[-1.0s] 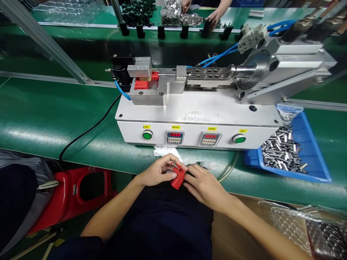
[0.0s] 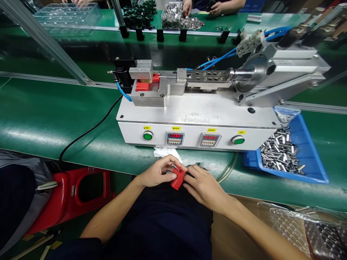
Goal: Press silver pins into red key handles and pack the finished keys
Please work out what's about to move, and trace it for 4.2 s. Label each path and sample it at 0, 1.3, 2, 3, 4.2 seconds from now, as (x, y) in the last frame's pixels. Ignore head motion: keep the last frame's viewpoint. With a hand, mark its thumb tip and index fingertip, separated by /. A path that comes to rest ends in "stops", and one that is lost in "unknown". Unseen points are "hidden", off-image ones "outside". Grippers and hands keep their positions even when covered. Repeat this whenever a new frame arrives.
red key handle: (178, 178) (177, 177) (177, 178) (169, 175) (29, 144)
left hand: (179, 176)/(179, 167) (179, 176)/(179, 167) (178, 176)/(178, 167) (172, 169)/(172, 161) (40, 140)/(34, 141)

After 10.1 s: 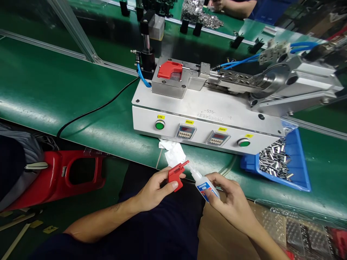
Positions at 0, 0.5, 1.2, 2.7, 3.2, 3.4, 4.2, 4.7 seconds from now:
red key handle: (169, 69) (169, 69) (169, 69) (169, 69) (169, 69) (169, 69) (169, 69) (170, 61)
red key handle: (176, 176) (174, 174) (158, 164) (151, 149) stops
white glue bottle with blue label: (205, 186) (204, 177) (207, 168) stops
left hand: (179, 182)/(186, 176) (177, 180)/(183, 173) (159, 165)/(160, 158) (152, 150)/(156, 145) (153, 150)/(157, 144) (153, 151)/(158, 143) (152, 153)/(158, 148) (153, 153)/(158, 148)
right hand: (205, 186)/(202, 189) (204, 179)/(201, 177) (234, 174)/(225, 170) (292, 142)/(292, 141) (200, 59)/(193, 62) (201, 60)/(194, 65) (197, 63)/(190, 64) (182, 51)/(178, 55)

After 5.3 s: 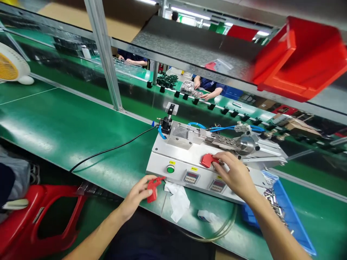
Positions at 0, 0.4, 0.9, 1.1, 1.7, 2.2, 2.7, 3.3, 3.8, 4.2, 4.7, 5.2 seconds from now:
red key handle: (153, 188) (152, 176) (186, 129) (188, 129) (184, 132) (165, 177) (170, 182) (170, 183) (170, 182) (170, 181) (169, 165) (190, 131)
white tissue: (178, 200) (178, 200) (178, 200) (178, 200) (178, 200) (176, 191) (171, 222) (180, 208) (181, 207) (182, 205) (190, 201) (173, 198)
left hand: (156, 187)/(158, 178) (159, 178)/(158, 169) (187, 129)/(186, 126) (187, 129)/(185, 129) (187, 133)/(187, 128) (171, 177)/(173, 171) (173, 185)/(175, 179) (173, 184)/(174, 179) (173, 183)/(174, 178) (173, 183)/(174, 178) (174, 164)/(178, 158) (187, 127)/(187, 127)
right hand: (215, 160)/(211, 158) (214, 161)/(210, 155) (220, 162)/(214, 157) (220, 162)/(214, 157) (219, 162)/(213, 156) (177, 211)/(172, 212) (181, 198)/(183, 199) (183, 193)/(182, 192) (184, 191)/(183, 191) (185, 191)/(183, 189) (193, 186)/(191, 188) (184, 204)/(179, 207)

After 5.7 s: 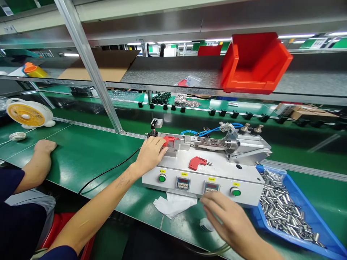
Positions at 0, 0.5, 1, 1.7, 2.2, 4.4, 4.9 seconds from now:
red key handle: (197, 162) (197, 162) (197, 162) (191, 184) (165, 195) hidden hidden
left hand: (166, 144)/(166, 142) (160, 177)/(164, 179) (166, 177)/(168, 178) (193, 192)/(195, 180) (157, 184)/(172, 189) unknown
right hand: (208, 203)/(199, 201) (234, 188)/(229, 190) (234, 196)/(229, 187) (234, 211)/(228, 190) (229, 206)/(227, 187) unknown

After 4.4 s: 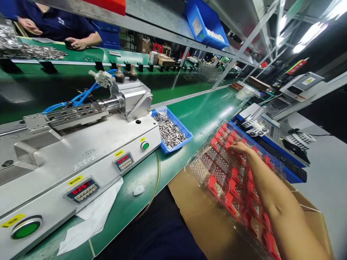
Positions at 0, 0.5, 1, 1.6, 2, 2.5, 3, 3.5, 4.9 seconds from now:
red key handle: hidden hidden (144, 253) (105, 249) (97, 249) (96, 251) (96, 251) (96, 252) (50, 257)
white glue bottle with blue label: (139, 190) (139, 190) (139, 190) (131, 186) (137, 211) (136, 215) (135, 216) (136, 212) (134, 187)

